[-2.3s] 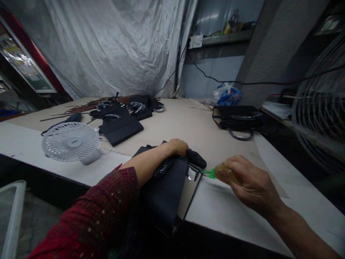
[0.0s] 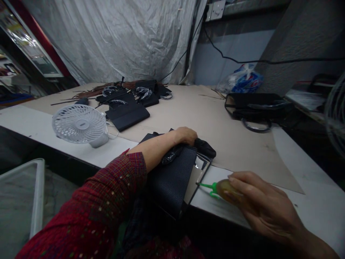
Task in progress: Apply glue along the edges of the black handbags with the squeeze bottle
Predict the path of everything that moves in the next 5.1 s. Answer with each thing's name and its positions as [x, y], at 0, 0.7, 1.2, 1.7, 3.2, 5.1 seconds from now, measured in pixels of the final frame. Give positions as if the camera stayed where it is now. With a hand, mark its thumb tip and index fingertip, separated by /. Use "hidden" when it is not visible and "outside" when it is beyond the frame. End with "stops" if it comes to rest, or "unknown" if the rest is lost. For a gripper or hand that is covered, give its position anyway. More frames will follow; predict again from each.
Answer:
black handbag with wrapped handles: [175, 173] [175, 172] [177, 174] [177, 174] [177, 172] [200, 146]
glue squeeze bottle with green nozzle: [229, 191] [227, 193] [222, 207] [226, 212] [223, 225] [344, 225]
left hand: [193, 149]/[193, 144] [191, 147]/[193, 144] [191, 147]/[194, 144] [191, 147]/[194, 144] [192, 148]/[193, 144] [200, 116]/[202, 115]
right hand: [232, 189]/[226, 183] [231, 199]/[222, 193] [230, 210]/[219, 202] [231, 212]/[222, 206] [226, 222]/[217, 211] outside

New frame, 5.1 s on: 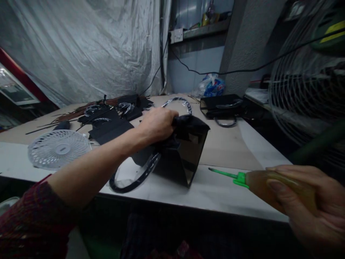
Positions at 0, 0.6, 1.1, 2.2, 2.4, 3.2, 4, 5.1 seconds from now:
black handbag with wrapped handles: [175, 150] [168, 171] [165, 180] [164, 186] [164, 188] [161, 192] [161, 197] [162, 201]
glue squeeze bottle with green nozzle: [272, 189] [222, 170] [224, 170] [222, 173] [222, 179] [222, 178] [222, 183] [226, 194]
left hand: [170, 125]/[172, 123] [158, 152]/[162, 154] [152, 162]/[160, 162] [150, 167]/[159, 169] [149, 168]/[160, 169] [148, 170]/[157, 171] [151, 176]/[158, 177] [150, 179]/[157, 181]
right hand: [273, 182]/[273, 172] [220, 166]/[221, 168] [221, 164]/[220, 166] [219, 166]/[218, 168] [218, 174]/[218, 175] [219, 175]/[221, 172] [219, 179]/[220, 177] [219, 185]/[219, 184]

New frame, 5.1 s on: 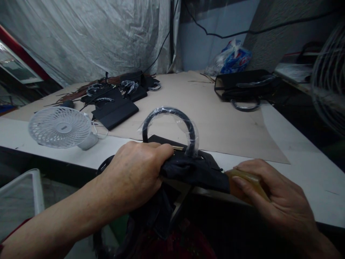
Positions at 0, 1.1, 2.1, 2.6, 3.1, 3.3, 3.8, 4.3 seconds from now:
black handbag with wrapped handles: [168, 189] [169, 191] [172, 190] [173, 190] [171, 192] stops
glue squeeze bottle with green nozzle: [244, 186] [240, 188] [241, 189] [245, 188] [248, 196] [249, 201] [249, 205] [248, 196]
left hand: [155, 165]/[164, 167] [157, 167]/[165, 168] [155, 169]/[164, 172] [157, 170]/[165, 175] [158, 171]/[167, 173] [159, 170]/[168, 174] [161, 172]/[167, 175] [161, 171]/[171, 174]
right hand: [237, 175]/[235, 175] [236, 179]/[232, 179] [239, 178]/[237, 180] [245, 179]/[244, 178] [248, 187]/[246, 184] [244, 190]/[240, 189] [247, 203]/[241, 192] [239, 189]/[238, 184]

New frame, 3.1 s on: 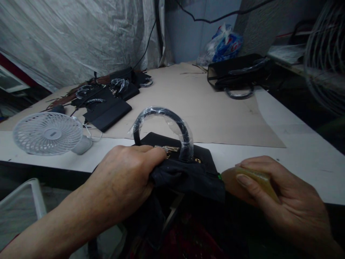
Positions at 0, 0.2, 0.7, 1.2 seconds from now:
glue squeeze bottle with green nozzle: [244, 184] [245, 189] [246, 193] [244, 184]
right hand: [243, 175]/[241, 172] [239, 178]/[236, 178] [243, 191]/[237, 181] [234, 178]/[234, 173]

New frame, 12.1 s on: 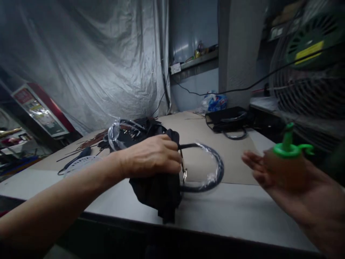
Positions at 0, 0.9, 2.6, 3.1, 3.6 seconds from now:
black handbag with wrapped handles: [156, 180] [189, 175] [168, 175] [166, 171] [166, 177]
glue squeeze bottle with green nozzle: hidden [217, 147] [197, 159] [204, 158] [197, 161]
left hand: [175, 172]/[173, 175] [178, 218]/[182, 209] [182, 172]/[177, 157] [174, 172]/[177, 172] [182, 201]/[186, 201]

